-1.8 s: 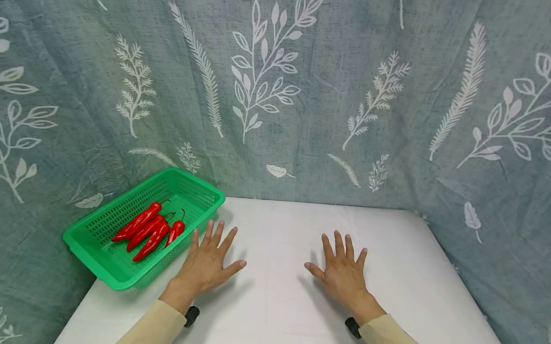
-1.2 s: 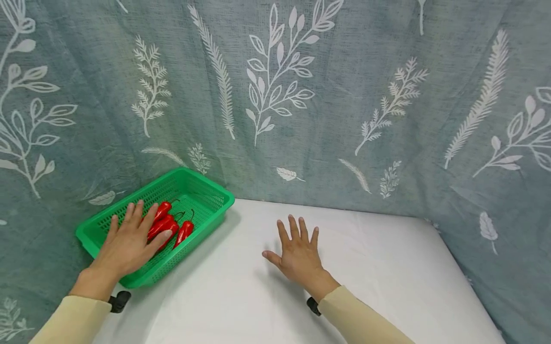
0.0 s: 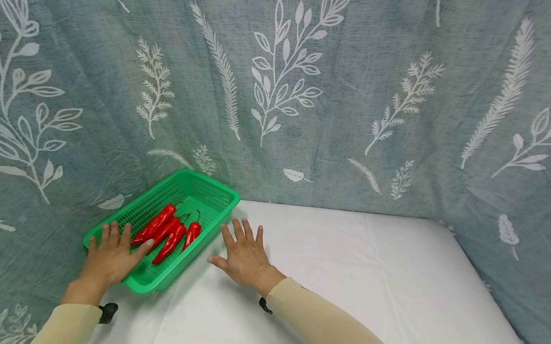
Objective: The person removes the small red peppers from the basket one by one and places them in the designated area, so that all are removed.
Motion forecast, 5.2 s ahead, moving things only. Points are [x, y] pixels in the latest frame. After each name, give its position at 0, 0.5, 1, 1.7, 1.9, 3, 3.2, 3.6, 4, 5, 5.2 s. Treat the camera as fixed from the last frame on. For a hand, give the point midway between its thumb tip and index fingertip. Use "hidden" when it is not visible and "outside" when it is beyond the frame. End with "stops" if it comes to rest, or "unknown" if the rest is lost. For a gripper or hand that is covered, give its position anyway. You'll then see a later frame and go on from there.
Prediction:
green plastic basket: [164, 229] [164, 229] [170, 230] [197, 231] [207, 232] [282, 251] [287, 254] stops
small red pepper: [158, 221] [158, 221] [160, 219] [180, 229] [187, 233] [262, 253] [266, 256] stops
small red pepper: [163, 232] [163, 232] [162, 234] [188, 239] [196, 241] [273, 260] [279, 263] stops
small red pepper: [170, 245] [170, 245] [170, 243] [202, 247] [210, 248] [289, 265] [295, 268] stops
left hand: [148, 230] [143, 214] unknown
right hand: [225, 238] [209, 240] [207, 241] [239, 230] [249, 229] [329, 246] [335, 249] [337, 250] [336, 250] [275, 230] [273, 234]

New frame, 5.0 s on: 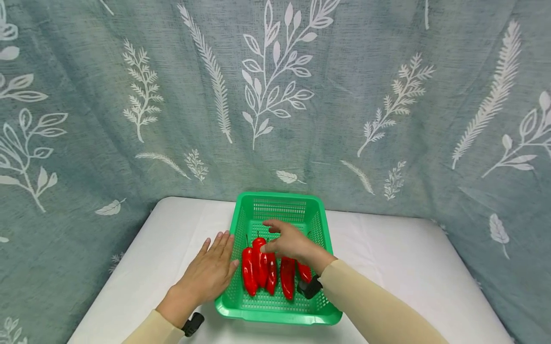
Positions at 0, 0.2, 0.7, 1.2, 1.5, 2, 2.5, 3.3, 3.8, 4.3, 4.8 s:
small red pepper: [260, 261] [260, 261] [260, 258] [263, 254] [261, 246] [271, 235] [281, 236] [306, 231] [336, 223] [352, 234] [346, 242]
right hand: [268, 233] [267, 238] [262, 244] [265, 242] [267, 233] [277, 222] [285, 220] [310, 217] [339, 208] [355, 219] [348, 230]

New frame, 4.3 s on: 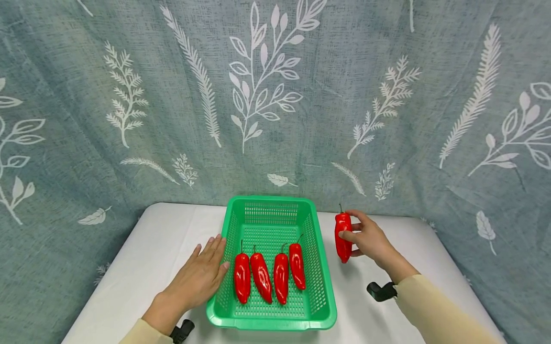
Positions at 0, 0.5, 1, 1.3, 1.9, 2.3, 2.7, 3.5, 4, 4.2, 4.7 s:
small red pepper: [343, 237] [337, 243] [336, 240] [336, 238] [337, 237] [341, 240] [343, 248] stops
right hand: [346, 220] [340, 231] [339, 235] [338, 236] [340, 237] [342, 237] [345, 236] [341, 219] [306, 214] [287, 221] [266, 247]

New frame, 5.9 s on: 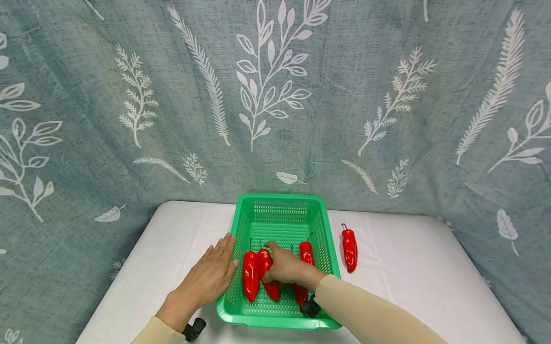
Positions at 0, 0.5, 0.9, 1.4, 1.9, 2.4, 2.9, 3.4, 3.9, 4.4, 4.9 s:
small red pepper: [269, 273] [268, 256] [274, 246] [284, 241] [295, 237] [308, 230] [329, 222] [360, 225] [370, 236] [370, 243] [368, 249]
right hand: [272, 258] [271, 241] [278, 229] [288, 223] [299, 219] [312, 213] [334, 204] [363, 206] [373, 220] [373, 228] [371, 232]

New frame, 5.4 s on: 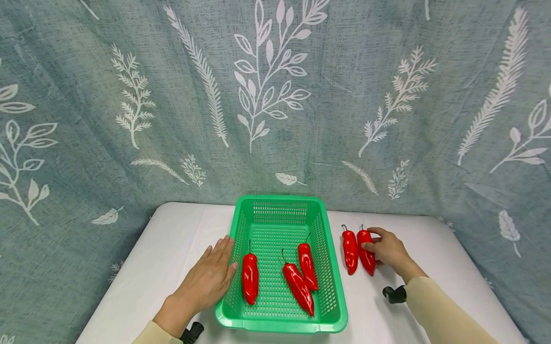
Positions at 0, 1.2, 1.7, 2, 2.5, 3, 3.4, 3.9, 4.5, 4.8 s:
small red pepper: [299, 289] [299, 289] [299, 289] [299, 289] [296, 292] [294, 293] [280, 273] [285, 253] [297, 240] [305, 237]
right hand: [370, 236] [345, 218] [298, 233] [288, 251] [280, 267] [284, 278] [277, 257] [285, 237] [299, 222] [307, 219]

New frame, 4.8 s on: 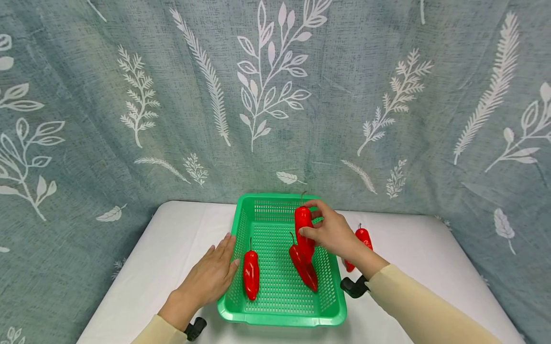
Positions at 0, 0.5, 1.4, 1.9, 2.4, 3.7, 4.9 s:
small red pepper: [305, 234] [321, 227] [346, 224] [361, 226] [376, 231] [383, 250] [381, 250]
right hand: [307, 216] [323, 210] [348, 206] [363, 208] [377, 216] [386, 235] [384, 237]

